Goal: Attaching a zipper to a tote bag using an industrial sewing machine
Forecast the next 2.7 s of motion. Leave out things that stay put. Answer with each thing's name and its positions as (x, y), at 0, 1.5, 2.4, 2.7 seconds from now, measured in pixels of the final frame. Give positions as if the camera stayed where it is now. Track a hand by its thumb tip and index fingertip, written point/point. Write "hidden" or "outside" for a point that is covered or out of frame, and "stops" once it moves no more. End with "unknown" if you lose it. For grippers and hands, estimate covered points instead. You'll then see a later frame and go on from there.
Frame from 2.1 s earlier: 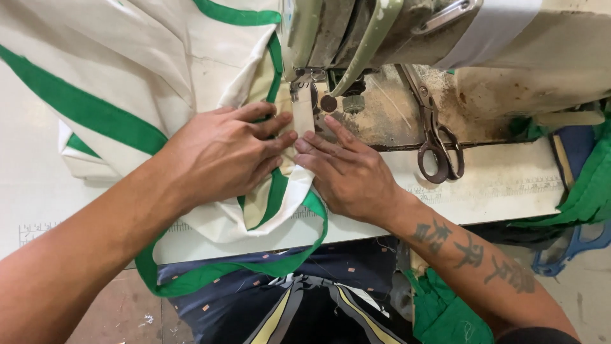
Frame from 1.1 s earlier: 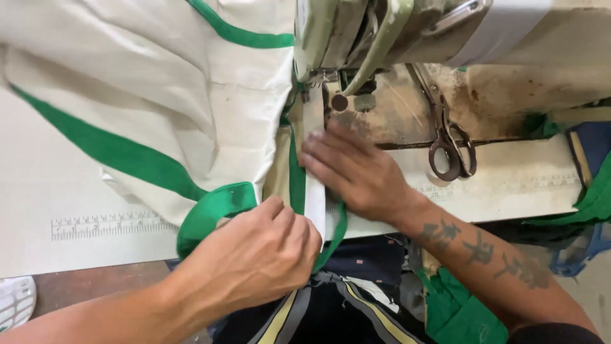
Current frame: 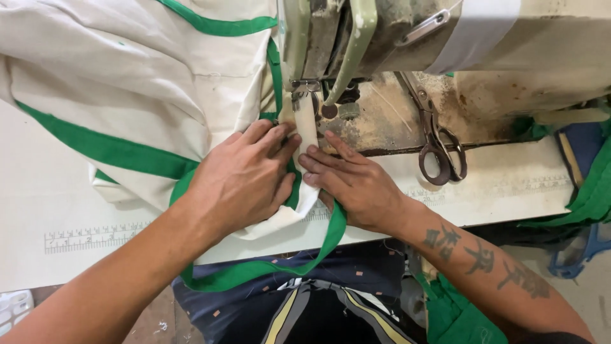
cream tote bag with green handles: (172, 119) (153, 137) (156, 140) (158, 132)
left hand: (298, 177)/(295, 133) (286, 180)/(287, 162) (285, 211)/(293, 160) (284, 204)/(292, 144)
right hand: (315, 187)/(307, 177) (368, 173)/(348, 156) (305, 200)/(302, 159) (306, 190)/(299, 146)

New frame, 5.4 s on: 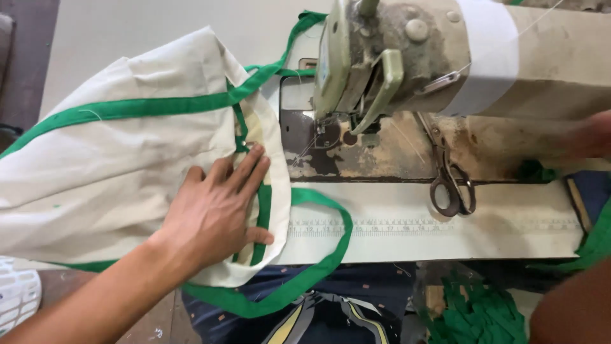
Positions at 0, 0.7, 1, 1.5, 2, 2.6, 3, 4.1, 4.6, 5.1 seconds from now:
cream tote bag with green handles: (158, 162) (135, 161) (135, 161) (135, 161) (126, 166) (114, 182) (115, 179) (122, 200) outside (38, 260)
large metal scissors: (442, 161) (431, 206) (393, 195) (392, 190) (373, 240) (366, 241) (335, 255) (476, 218) (494, 244) (494, 244)
left hand: (277, 237)/(267, 152) (305, 151)/(276, 156) (304, 149)/(283, 155) (303, 147)/(290, 154) (264, 195)/(282, 167) (224, 220)/(220, 235) (203, 230)/(204, 244) (101, 194)/(80, 202) unknown
right hand: (507, 151)/(497, 146) (376, 188)/(390, 182) (336, 190)/(356, 174) (332, 184)/(348, 178) (317, 233)/(329, 226) (308, 237)/(330, 237) (296, 256)/(312, 252) (394, 183)/(407, 154) (242, 152)/(260, 138) unknown

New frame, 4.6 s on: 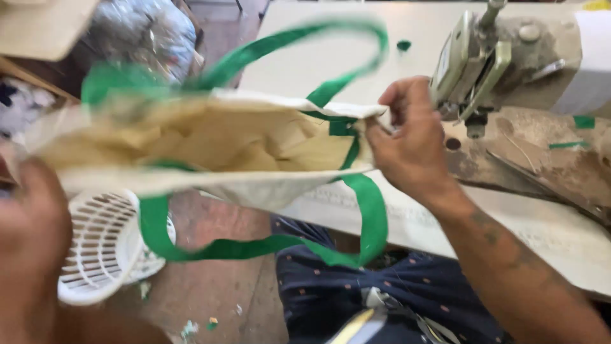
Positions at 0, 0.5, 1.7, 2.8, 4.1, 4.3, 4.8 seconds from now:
cream tote bag with green handles: (205, 148) (261, 148) (259, 156) (263, 169) (87, 296) (177, 298) (263, 297)
left hand: (22, 159)/(36, 177) outside (157, 29)/(204, 21) outside/(194, 30) outside outside/(8, 220) (256, 297)/(255, 273)

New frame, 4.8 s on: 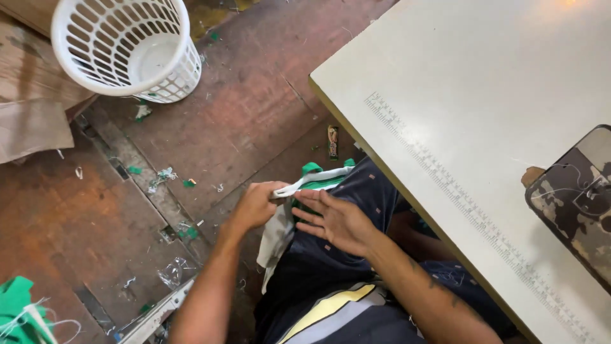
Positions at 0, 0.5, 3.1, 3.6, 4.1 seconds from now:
cream tote bag with green handles: (288, 210) (268, 114) hidden hidden (430, 270)
left hand: (278, 204)/(291, 183) (268, 106)/(286, 94) unknown
right hand: (317, 194)/(301, 193) (372, 240)/(357, 239) outside outside outside

